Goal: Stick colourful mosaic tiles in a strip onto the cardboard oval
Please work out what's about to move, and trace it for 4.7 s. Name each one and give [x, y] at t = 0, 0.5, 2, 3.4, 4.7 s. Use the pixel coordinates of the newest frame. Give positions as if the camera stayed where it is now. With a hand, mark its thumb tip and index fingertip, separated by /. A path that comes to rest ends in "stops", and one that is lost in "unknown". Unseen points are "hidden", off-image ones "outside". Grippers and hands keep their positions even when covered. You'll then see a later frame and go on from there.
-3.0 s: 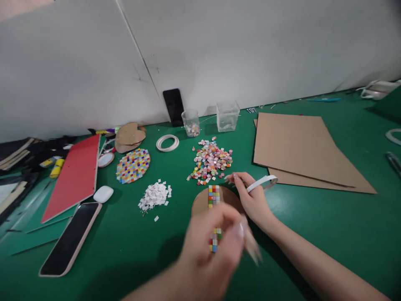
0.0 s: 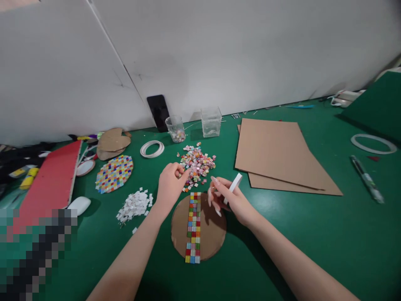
white double-sided tape roll: [233, 187] [224, 198] [215, 212] stops
left hand: [188, 170]/[182, 176] [184, 203]/[186, 218] [186, 211]/[189, 225] [184, 211]/[187, 221] [182, 212]/[186, 221]
right hand: [212, 178]/[214, 193] [201, 196]/[205, 209] [193, 208]/[185, 207] [189, 209]/[188, 223] [187, 212]/[183, 224]

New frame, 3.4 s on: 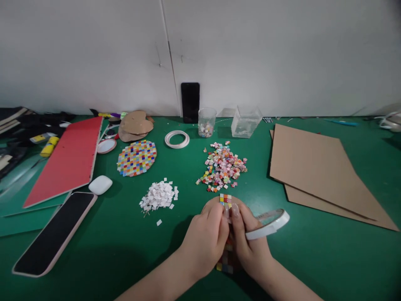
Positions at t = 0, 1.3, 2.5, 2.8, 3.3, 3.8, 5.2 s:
left hand: [225, 214]/[227, 225] [223, 214]/[226, 225] [223, 213]/[227, 223] [225, 209]/[234, 220] [227, 210]/[237, 217] [229, 215]/[231, 228] [211, 191]/[210, 206]
right hand: [230, 212]/[228, 227] [229, 216]/[222, 227] [230, 212]/[215, 211] [233, 212]/[219, 212] [232, 214]/[222, 221] [233, 212]/[224, 222] [231, 212]/[230, 225]

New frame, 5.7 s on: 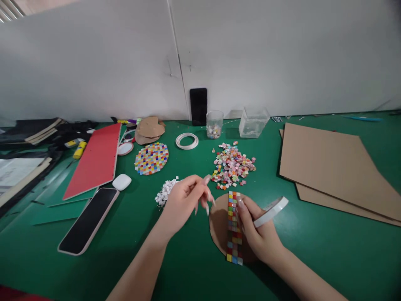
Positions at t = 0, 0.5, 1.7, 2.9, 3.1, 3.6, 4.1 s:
left hand: [209, 179]/[207, 198] [166, 177]/[159, 191] [176, 184]/[176, 174] [175, 184]/[177, 172] [172, 180]/[175, 173] [175, 182]/[176, 174] [177, 185]/[177, 173]

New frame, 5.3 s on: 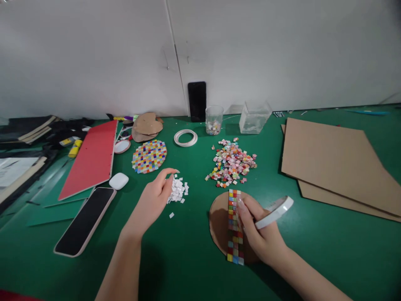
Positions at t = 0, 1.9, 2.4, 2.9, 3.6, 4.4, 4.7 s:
white double-sided tape roll: [274, 212] [277, 206] [275, 205] [270, 217] [260, 227] [240, 213] [243, 208]
right hand: [237, 206]/[229, 207] [243, 195]/[251, 214] [241, 194]/[248, 213] [234, 216]/[236, 236] [234, 248]/[234, 257] [249, 229]/[238, 236] [249, 223]/[240, 221]

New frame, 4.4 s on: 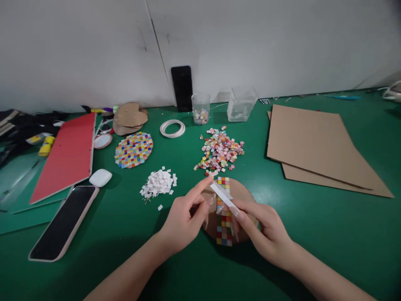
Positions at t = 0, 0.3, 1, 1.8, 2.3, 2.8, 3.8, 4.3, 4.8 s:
white double-sided tape roll: [226, 199] [228, 194] [218, 207] [218, 205] [217, 205] [218, 205] [218, 205] [217, 205] [218, 213]
left hand: [208, 200]/[213, 177] [211, 208]/[218, 182] [191, 176]/[199, 189] [200, 183]/[211, 195] [203, 186]/[213, 196] [206, 191]/[211, 198] [205, 191]/[211, 198] [206, 190]/[209, 200] [206, 193]/[202, 180]
right hand: [234, 213]/[224, 221] [235, 207]/[226, 206] [233, 221]/[227, 229] [230, 218]/[224, 225] [229, 217]/[225, 226] [230, 215]/[223, 221] [228, 218]/[222, 225] [226, 217]/[222, 228] [221, 229]/[219, 244]

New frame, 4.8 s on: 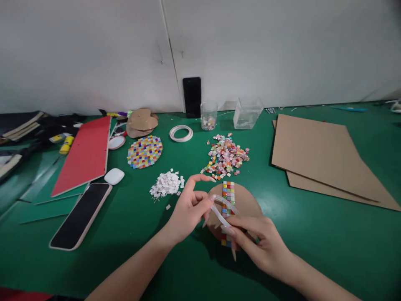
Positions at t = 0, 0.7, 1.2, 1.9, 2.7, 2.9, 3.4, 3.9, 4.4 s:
white double-sided tape roll: [225, 213] [254, 195] [245, 208] [246, 202] [251, 197] [255, 200] [265, 200] stops
left hand: [214, 194]/[210, 182] [219, 181]/[218, 176] [248, 209]/[245, 190] [242, 221]/[242, 226] [235, 217]/[237, 220] [237, 215]/[239, 222] [238, 210]/[242, 218] [246, 212]/[244, 222] [253, 213]/[244, 223]
right hand: [227, 228]/[226, 242] [263, 187]/[259, 209] [245, 203]/[247, 233] [243, 198]/[244, 220] [249, 192]/[254, 213] [269, 183]/[277, 216] [240, 204]/[241, 218] [244, 203]/[248, 221] [247, 206]/[253, 226]

